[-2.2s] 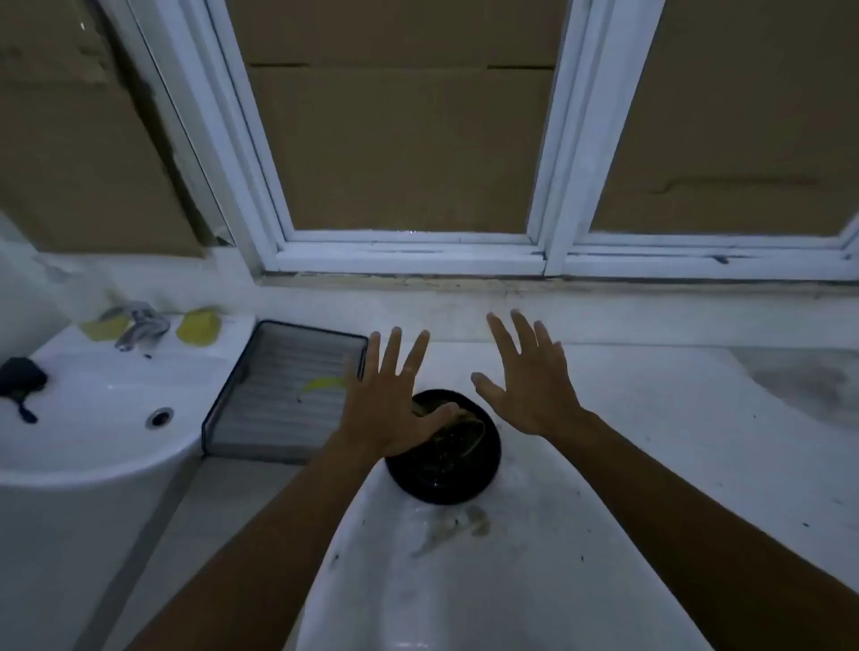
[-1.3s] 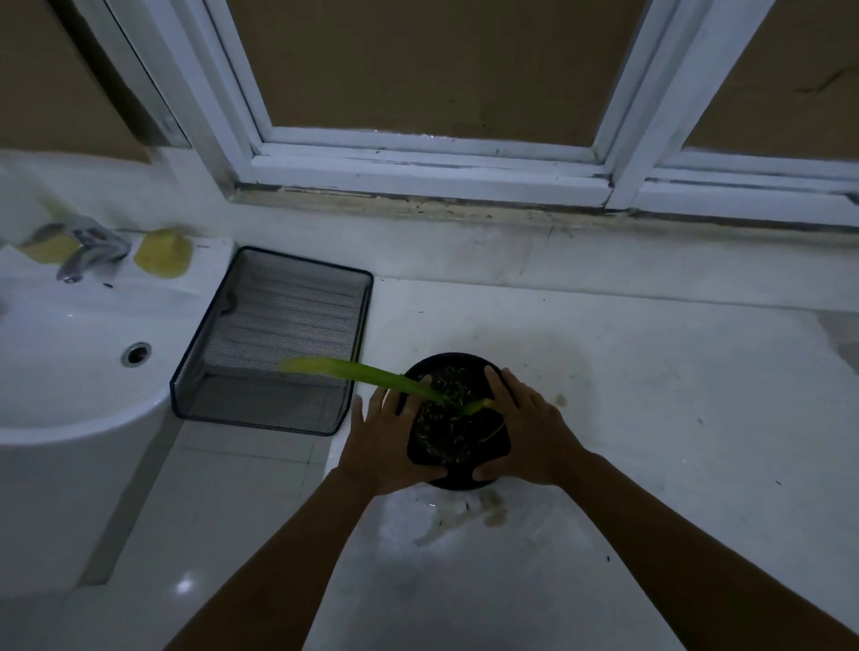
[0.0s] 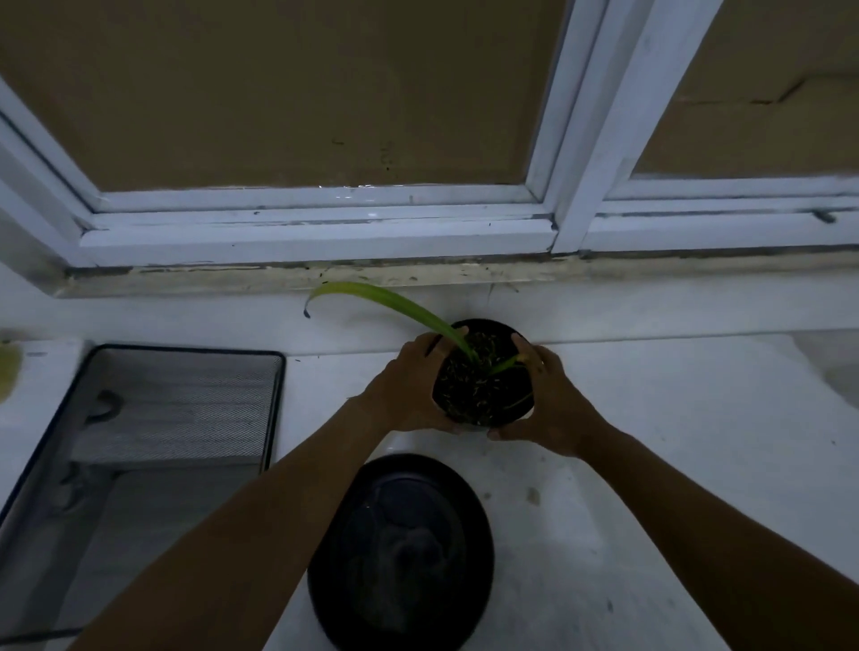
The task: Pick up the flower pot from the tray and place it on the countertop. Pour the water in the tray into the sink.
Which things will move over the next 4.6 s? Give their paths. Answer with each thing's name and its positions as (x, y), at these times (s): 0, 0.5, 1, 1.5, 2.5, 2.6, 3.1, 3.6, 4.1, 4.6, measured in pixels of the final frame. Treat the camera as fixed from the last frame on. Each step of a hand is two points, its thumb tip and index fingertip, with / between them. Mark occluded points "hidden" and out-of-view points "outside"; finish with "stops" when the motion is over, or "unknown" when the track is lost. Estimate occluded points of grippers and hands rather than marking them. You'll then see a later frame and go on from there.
round black tray: (401, 554) (401, 554) (401, 554) (402, 554) (224, 599) (165, 610) outside outside outside outside
left hand: (466, 434)/(460, 332) (432, 446)/(428, 364) (359, 615)/(355, 491) outside/(351, 518) outside/(26, 594) outside outside outside outside outside
right hand: (490, 437)/(519, 330) (495, 446)/(532, 363) (455, 623)/(477, 478) outside/(455, 509) outside/(288, 525) outside/(215, 534) outside/(2, 478) outside outside outside

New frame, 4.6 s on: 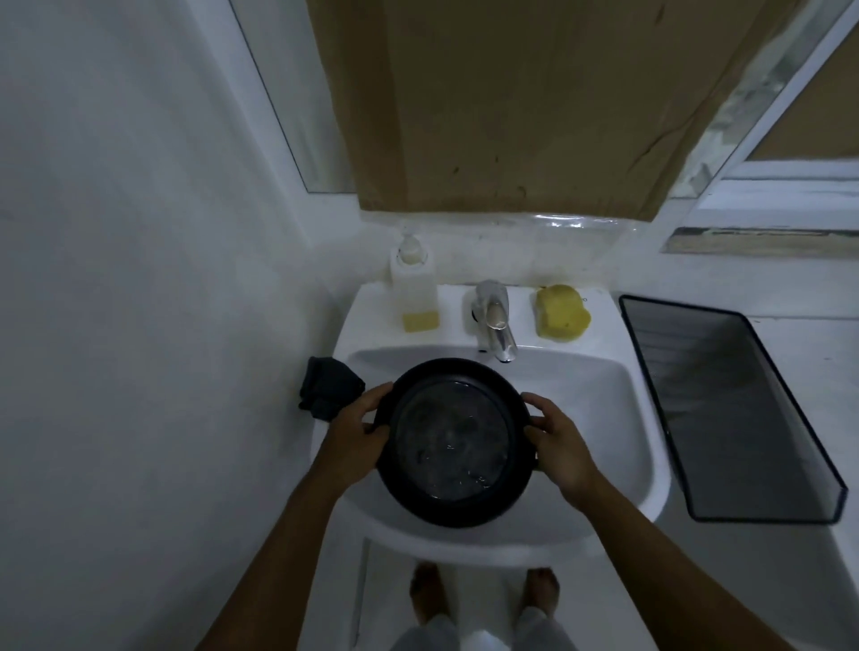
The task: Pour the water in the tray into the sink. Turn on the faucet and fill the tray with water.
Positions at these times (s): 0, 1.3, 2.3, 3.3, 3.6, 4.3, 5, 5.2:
round black tray: (454, 442) (448, 448) (471, 397) (470, 445) (491, 429) (491, 427) (516, 430) (482, 426)
left hand: (394, 420)/(393, 382) (375, 419)/(376, 399) (404, 429)/(390, 373) (404, 428)/(409, 399) (422, 415)/(425, 387) (424, 414)/(423, 387) (449, 414)/(449, 384) (418, 414)/(418, 388)
right hand: (526, 427)/(515, 399) (517, 435)/(509, 412) (547, 415)/(542, 389) (540, 429)/(530, 408) (516, 316)/(508, 321) (494, 291)/(489, 301) (589, 419)/(584, 410) (553, 419)/(543, 408)

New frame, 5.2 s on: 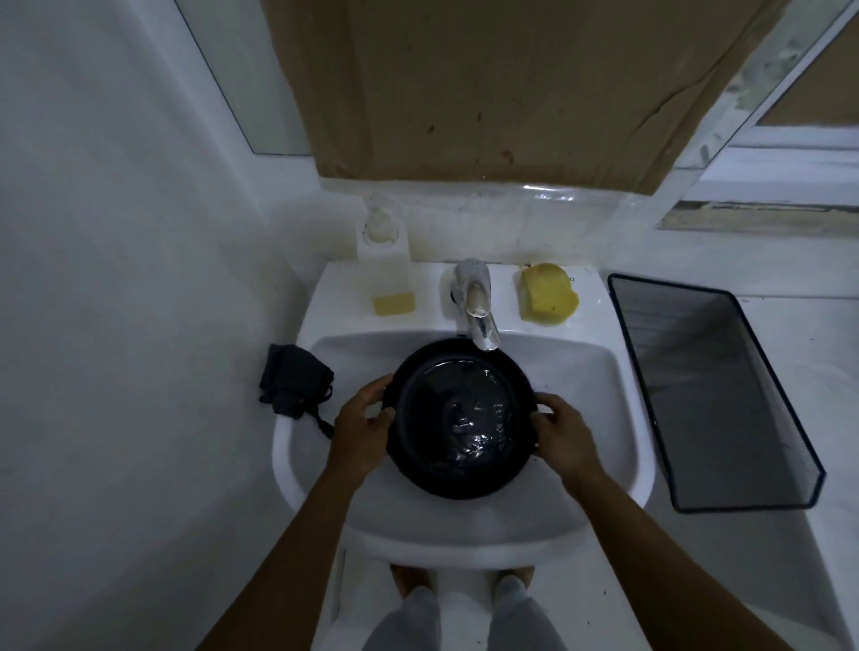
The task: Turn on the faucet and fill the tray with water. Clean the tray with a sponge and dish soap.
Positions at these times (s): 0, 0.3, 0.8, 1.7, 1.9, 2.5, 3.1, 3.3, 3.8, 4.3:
round black tray: (460, 417) (473, 416) (451, 417) (466, 427) (455, 420) (459, 424) (463, 434) stops
left hand: (391, 406)/(392, 377) (406, 395)/(406, 369) (381, 403)/(383, 381) (401, 417)/(407, 388) (388, 414)/(397, 385) (406, 418)/(405, 427) (432, 475)/(431, 414) (435, 436)/(427, 414) (431, 451)/(427, 411) (395, 377)/(396, 349)
right hand: (536, 410)/(526, 396) (549, 418)/(543, 403) (524, 396)/(518, 384) (537, 426)/(532, 414) (526, 416)/(520, 406) (521, 418)/(515, 407) (497, 477)/(489, 413) (503, 428)/(507, 407) (525, 397)/(524, 366) (526, 287)/(575, 281)

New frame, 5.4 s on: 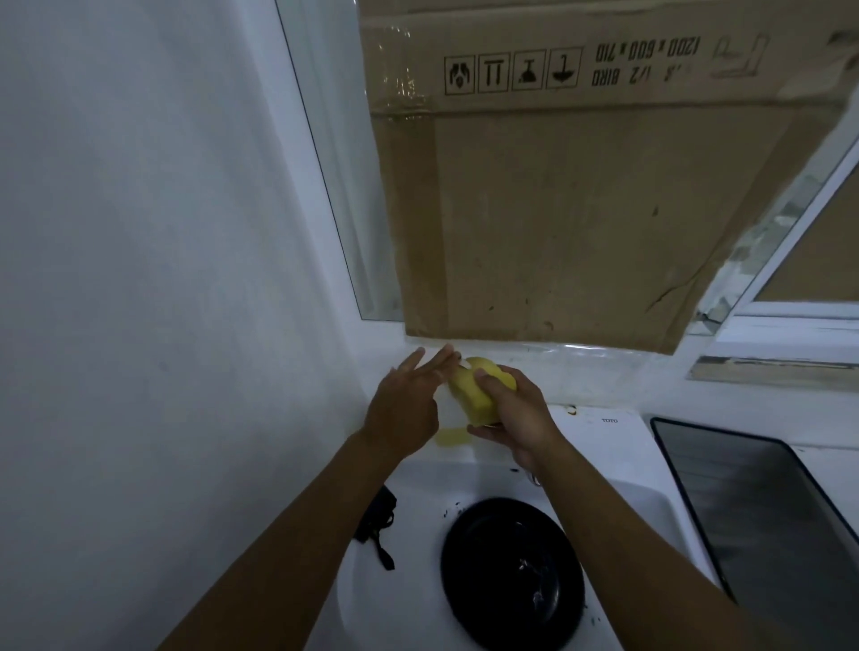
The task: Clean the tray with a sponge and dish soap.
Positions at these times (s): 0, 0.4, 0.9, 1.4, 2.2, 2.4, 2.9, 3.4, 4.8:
yellow sponge: (481, 389) (486, 389) (484, 391) (487, 392) (548, 461) (559, 495) (579, 524) (568, 525) (520, 494)
left hand: (414, 402)/(454, 351) (428, 398)/(452, 351) (413, 400)/(449, 357) (418, 396)/(450, 359) (473, 509)/(494, 486) (485, 496)/(499, 472) (468, 561)/(474, 539) (468, 571)/(458, 540) (436, 550)/(437, 507)
right hand: (479, 371)/(481, 366) (483, 370)/(487, 367) (483, 371)/(487, 369) (485, 372)/(490, 370) (551, 431)/(547, 433) (556, 494)/(546, 453) (571, 530)/(564, 488) (555, 520)/(547, 492) (520, 521)/(503, 478)

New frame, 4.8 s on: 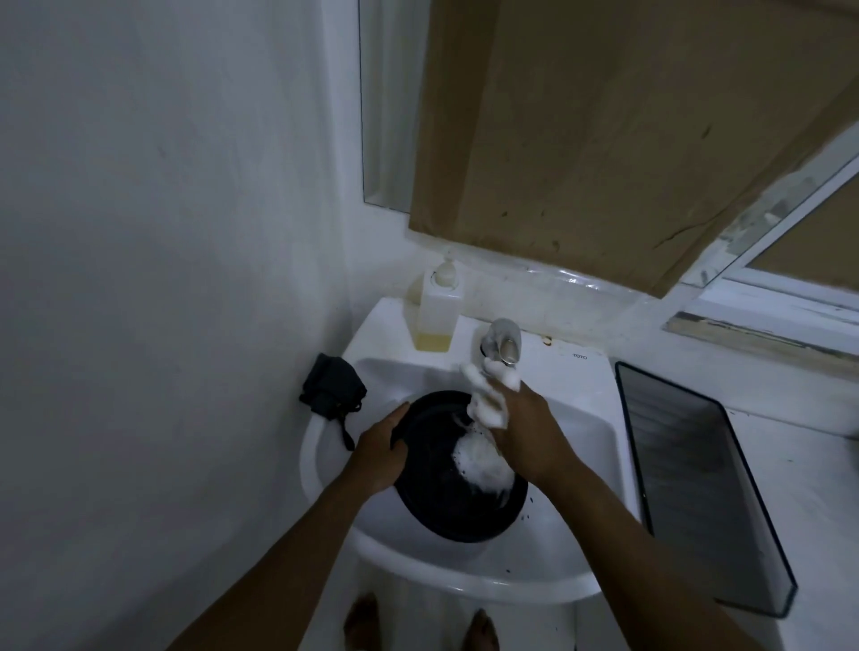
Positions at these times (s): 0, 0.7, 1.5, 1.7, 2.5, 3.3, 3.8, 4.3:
round black tray: (458, 466) (445, 463) (441, 433) (451, 440) (429, 405) (427, 429) (435, 424) (422, 430)
yellow sponge: (490, 399) (476, 447) (473, 435) (458, 377) (471, 380) (469, 385) (472, 362) (485, 414)
left hand: (399, 438)/(405, 403) (382, 417)/(388, 391) (380, 377)/(387, 352) (397, 373)/(404, 347) (379, 343)/(386, 317) (390, 344)/(401, 322) (390, 335)/(403, 316) (397, 363)/(380, 330)
right hand: (487, 419)/(479, 380) (470, 479)/(451, 431) (465, 464)/(458, 409) (459, 413)/(443, 360) (472, 407)/(462, 372) (466, 406)/(448, 372) (472, 398)/(449, 358) (475, 439)/(475, 417)

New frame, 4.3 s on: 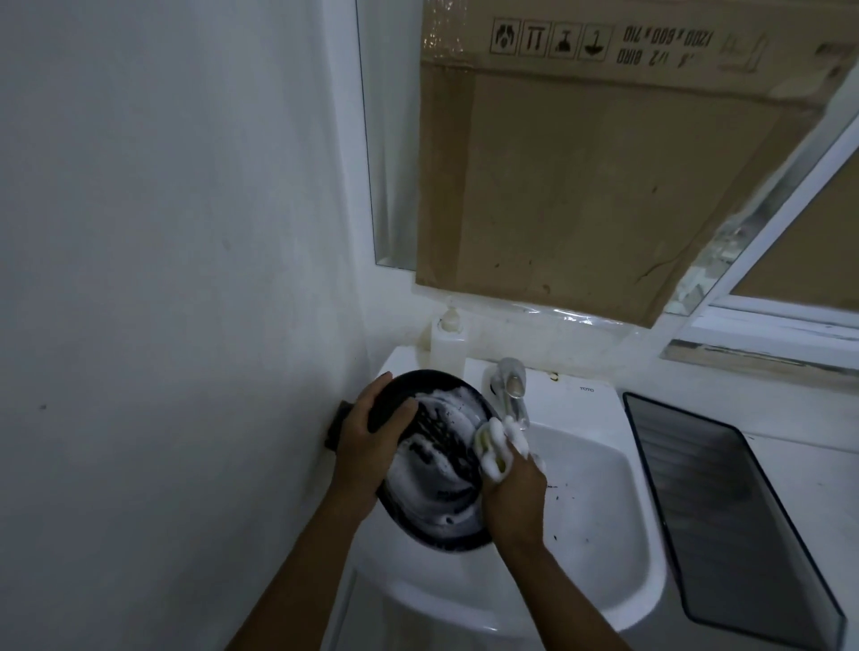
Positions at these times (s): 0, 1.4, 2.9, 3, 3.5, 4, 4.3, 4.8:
round black tray: (435, 459) (433, 440) (451, 463) (451, 459) (439, 437) (437, 431) (444, 436) (437, 451)
yellow sponge: (497, 448) (473, 447) (479, 402) (472, 396) (439, 472) (444, 440) (437, 443) (422, 468)
left hand: (410, 402)/(393, 373) (381, 387)/(380, 370) (409, 385)/(417, 371) (407, 379)/(415, 365) (376, 391)/(373, 376) (374, 381)/(375, 366) (382, 380)/(385, 365) (367, 404)/(370, 390)
right hand: (488, 473)/(487, 451) (476, 458)/(463, 432) (478, 430)/(464, 412) (473, 426)/(458, 410) (441, 476)/(428, 480) (451, 457)/(434, 421) (439, 467)/(419, 429) (424, 488)/(407, 440)

